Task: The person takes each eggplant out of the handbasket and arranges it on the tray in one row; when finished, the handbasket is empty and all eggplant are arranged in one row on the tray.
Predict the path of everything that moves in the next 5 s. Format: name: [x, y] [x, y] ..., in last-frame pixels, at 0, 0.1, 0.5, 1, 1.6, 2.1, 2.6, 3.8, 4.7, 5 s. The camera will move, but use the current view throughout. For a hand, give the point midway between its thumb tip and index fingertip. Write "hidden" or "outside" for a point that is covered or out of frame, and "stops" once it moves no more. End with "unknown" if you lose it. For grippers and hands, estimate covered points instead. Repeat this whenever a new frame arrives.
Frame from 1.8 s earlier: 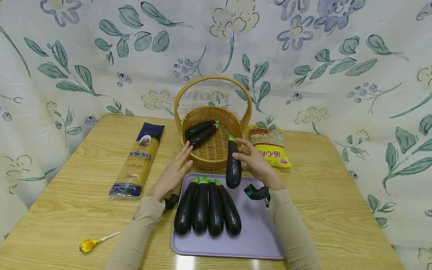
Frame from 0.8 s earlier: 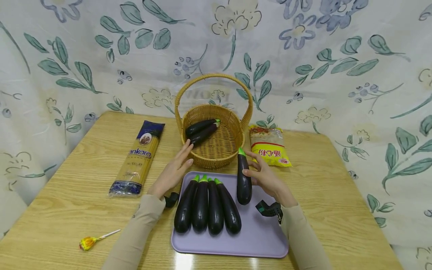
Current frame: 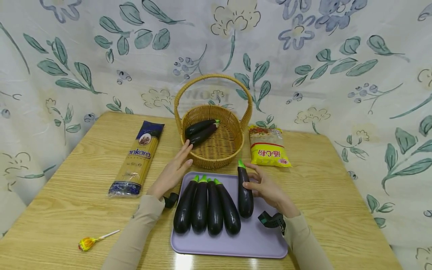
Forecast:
dark eggplant with bright green stem: [245, 191] [245, 193] [242, 198] [244, 200] [245, 200] [246, 202] [250, 201] [240, 201] stops
right hand: [239, 173] [239, 176] [236, 180] [236, 183] [237, 183] [235, 185] [241, 183] [246, 147] [226, 131] [218, 122]

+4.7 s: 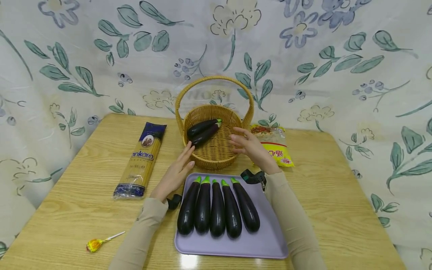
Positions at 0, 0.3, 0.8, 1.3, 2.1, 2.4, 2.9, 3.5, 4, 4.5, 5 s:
purple eggplant with pale stem: [206, 134] [206, 134] [206, 134] [203, 136] [203, 135] [203, 133] [202, 135] [201, 138] [201, 134] [200, 126] [204, 125]
right hand: [227, 132] [220, 122] [211, 118] [213, 122] [209, 124] [207, 123] [202, 125] [198, 126] [199, 121] [202, 113] [206, 111]

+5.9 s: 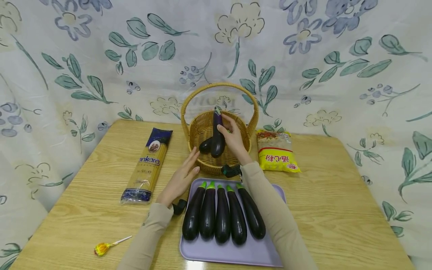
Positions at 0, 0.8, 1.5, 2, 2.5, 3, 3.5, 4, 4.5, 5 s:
purple eggplant with pale stem: [217, 134] [230, 145] [255, 166] [261, 175] [268, 185] [271, 196] [269, 203] [266, 212] [265, 215] [265, 216]
right hand: [215, 120] [226, 129] [249, 148] [256, 157] [262, 166] [263, 177] [261, 185] [257, 192] [256, 196] [255, 199]

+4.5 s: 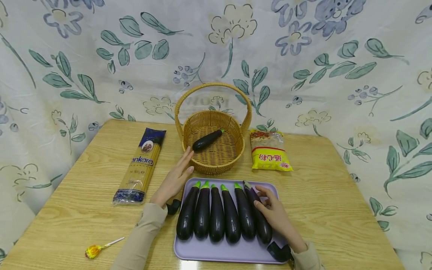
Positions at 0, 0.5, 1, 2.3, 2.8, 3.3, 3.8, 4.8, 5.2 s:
right hand: [250, 195] [249, 197] [252, 190] [238, 150] [227, 134] [220, 128] [216, 129] [210, 124] [209, 124]

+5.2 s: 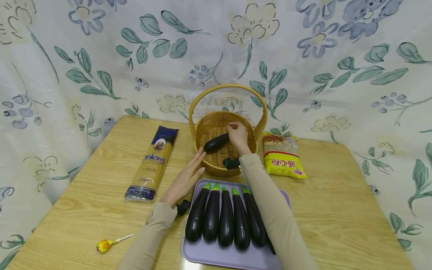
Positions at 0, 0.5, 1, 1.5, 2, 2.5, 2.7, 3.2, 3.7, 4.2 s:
dark eggplant with small green stem: [219, 141] [218, 142] [216, 143] [213, 144] [213, 144] [215, 143] [215, 145] [220, 145] [229, 143] [234, 145]
right hand: [223, 125] [221, 127] [217, 128] [216, 128] [215, 129] [210, 131] [212, 130] [216, 124] [224, 122] [228, 125]

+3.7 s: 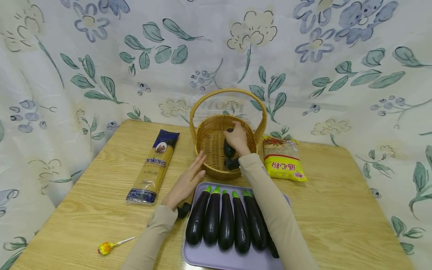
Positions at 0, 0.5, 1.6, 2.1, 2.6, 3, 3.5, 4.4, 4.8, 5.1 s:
dark eggplant with small green stem: [229, 146] [234, 148] [252, 158] [260, 164] [273, 173] [287, 179] [296, 198] [292, 216] [285, 218] [284, 219]
right hand: [224, 125] [228, 128] [245, 138] [253, 145] [267, 153] [283, 159] [292, 177] [286, 195] [279, 199] [277, 200]

